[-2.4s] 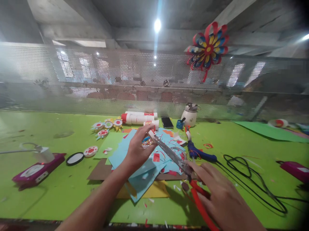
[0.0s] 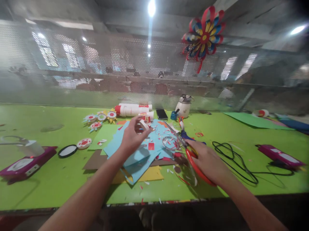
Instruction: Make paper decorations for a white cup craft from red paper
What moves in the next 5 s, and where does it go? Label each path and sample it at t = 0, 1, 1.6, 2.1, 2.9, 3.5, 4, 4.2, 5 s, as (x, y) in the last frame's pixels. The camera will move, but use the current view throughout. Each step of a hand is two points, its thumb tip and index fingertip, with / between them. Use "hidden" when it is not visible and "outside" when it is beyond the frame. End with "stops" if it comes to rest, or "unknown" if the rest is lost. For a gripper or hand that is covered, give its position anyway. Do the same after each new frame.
white paper cup base: (143, 126) (141, 128) (151, 142) (156, 145) (157, 140) (151, 138) (149, 140) (150, 140) (150, 137)
red-handled scissors: (184, 145) (173, 144) (172, 147) stops
blue hot glue gun: (186, 137) (186, 137) (186, 137) (186, 137) (186, 137) (186, 137) (188, 137) (187, 137) (204, 108)
left hand: (151, 130)/(145, 118) (139, 122)/(144, 123) (154, 138)/(158, 131) (155, 140)/(160, 136) (154, 133)/(161, 135) (150, 132)/(155, 138) (150, 133)/(154, 137) (150, 133)/(154, 136) (148, 130)/(154, 132)
right hand: (190, 153)/(184, 142) (174, 146)/(175, 142) (150, 149)/(149, 137) (153, 150)/(153, 131) (154, 146)/(158, 129) (195, 116)/(191, 116) (192, 142)/(191, 139) (190, 142)/(190, 140) (204, 117)/(201, 112)

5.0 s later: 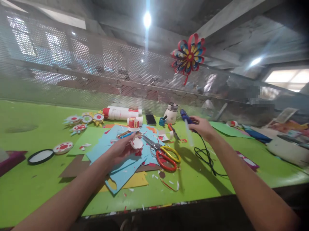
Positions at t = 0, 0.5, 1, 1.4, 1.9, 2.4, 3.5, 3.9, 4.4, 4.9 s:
white paper cup base: (137, 142) (136, 138) (138, 139) (139, 140) (139, 140) (139, 140) (140, 140) (140, 140) (134, 136) (132, 143)
blue hot glue gun: (186, 118) (159, 136) (158, 142) (157, 142) (157, 142) (157, 143) (157, 143) (159, 141) (167, 137) (174, 146)
left hand: (136, 135)/(141, 137) (134, 130)/(138, 133) (135, 130)/(141, 132) (137, 131)/(142, 134) (137, 131)/(143, 133) (138, 130)/(143, 133) (138, 131)/(143, 133) (138, 131)/(143, 134) (133, 128)/(138, 131) (132, 133)/(133, 138)
right hand: (187, 125)/(185, 120) (160, 141)/(157, 147) (158, 147)/(160, 156) (156, 148)/(159, 155) (156, 148)/(158, 155) (156, 149)/(155, 152) (156, 149)/(156, 153) (158, 147)/(158, 152) (171, 143)/(169, 139) (121, 126)/(122, 128)

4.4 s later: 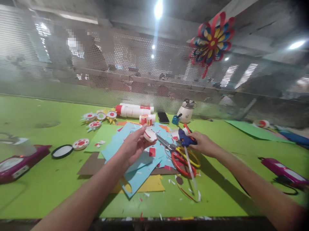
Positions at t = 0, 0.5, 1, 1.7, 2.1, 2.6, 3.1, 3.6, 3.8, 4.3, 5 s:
white paper cup base: (150, 135) (148, 143) hidden hidden (150, 144) (155, 141) (159, 143) (161, 145) stops
blue hot glue gun: (185, 137) (192, 146) stops
small red paper piece: hidden hidden hidden hidden (113, 129) (168, 130) (167, 136) (164, 138) (163, 138) stops
left hand: (149, 127)/(154, 130) (148, 132)/(149, 138) (146, 134)/(149, 133) (148, 134)/(151, 135) (150, 135)/(151, 139) (153, 133)/(156, 133) (157, 133)/(160, 134) (160, 135)/(164, 136) (160, 135)/(164, 137) (160, 135)/(165, 136) (162, 137)/(167, 138)
right hand: (190, 145)/(186, 140) (137, 124)/(137, 127) (100, 148)/(104, 144) (101, 144)/(103, 143) (114, 129)/(117, 131) (170, 135)/(167, 127) (169, 135)/(170, 135) (165, 136)/(166, 137) (164, 137)/(166, 138) (164, 137)/(166, 138) (164, 138)/(166, 141)

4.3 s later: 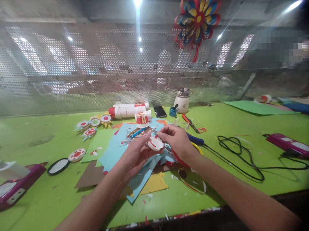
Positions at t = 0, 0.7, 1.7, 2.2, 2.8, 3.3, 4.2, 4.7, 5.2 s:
white paper cup base: (155, 143) (157, 143) (158, 145) (158, 145) (158, 147) (158, 146) (157, 146) (152, 139) (150, 136)
small red paper piece: (156, 136) (157, 137) (158, 138) (157, 137) (160, 139) (159, 139) (159, 140) (154, 132) (152, 128)
left hand: (152, 133)/(158, 133) (154, 135)/(161, 134) (155, 135)/(160, 138) (154, 134)/(159, 137) (156, 136)/(160, 139) (155, 136)/(160, 142) (156, 135)/(161, 143) (147, 130)/(155, 134) (144, 129)/(152, 130)
right hand: (158, 134)/(159, 135) (158, 135)/(161, 137) (159, 134)/(162, 137) (159, 139)/(159, 136) (160, 139)/(161, 142) (159, 140)/(160, 142) (162, 140)/(163, 143) (161, 135)/(163, 136) (162, 134)/(163, 140)

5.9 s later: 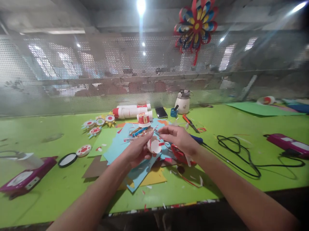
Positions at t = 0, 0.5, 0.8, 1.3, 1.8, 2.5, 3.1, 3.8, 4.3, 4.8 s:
white paper cup base: (154, 146) (155, 151) (156, 143) (156, 137) (150, 130) (145, 128) (146, 130) (144, 128) (136, 124) (144, 128)
blue hot glue gun: (195, 139) (195, 139) (195, 139) (186, 135) (181, 133) (188, 121) (185, 111) (174, 123) (176, 127) (178, 113)
small red paper piece: (161, 144) (161, 154) (162, 149) hidden hidden hidden hidden hidden hidden hidden
curved paper cup scrap with red print: hidden hidden hidden hidden hidden (182, 111) (173, 112) (160, 121) (144, 125) (163, 134)
left hand: (155, 132)/(159, 142) (157, 135)/(161, 151) (154, 133)/(161, 138) (152, 133)/(158, 130) (147, 132)/(150, 123) (143, 127)/(145, 122) (143, 127)/(145, 123) (139, 127)/(143, 121) (133, 121)/(135, 118) (144, 129)/(143, 122)
right hand: (161, 136)/(158, 133) (159, 145)/(158, 148) (163, 141)/(162, 144) (170, 128)/(168, 132) (188, 137)/(187, 137) (190, 129)/(190, 127) (183, 117)/(184, 121) (172, 129)/(170, 127) (180, 134)/(177, 135) (181, 119)/(172, 121)

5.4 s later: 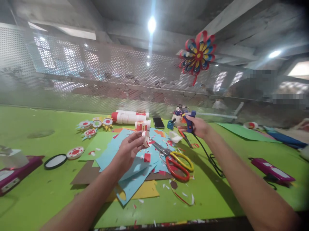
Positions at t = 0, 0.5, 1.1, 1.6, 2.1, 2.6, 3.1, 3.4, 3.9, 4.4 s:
white paper cup base: (145, 139) (147, 136) (151, 138) stops
blue hot glue gun: (186, 116) (179, 128) (178, 141) (180, 139) (177, 138) (172, 140) (172, 141) (172, 140) (173, 140) (180, 135)
curved paper cup scrap with red print: (179, 121) (176, 123) (171, 126) stops
left hand: (144, 137)/(144, 133) (144, 138)/(148, 130) (148, 139)/(151, 131) (148, 139)/(151, 133) (150, 138)/(152, 136) stops
right hand: (184, 116)/(183, 118) (181, 134)/(175, 135) (179, 148)/(173, 144) (180, 147)/(176, 149) (177, 146)/(174, 149) (172, 147)/(170, 149) (173, 148)/(169, 148) (174, 147)/(169, 148) (175, 147)/(171, 146) (178, 143)/(175, 144)

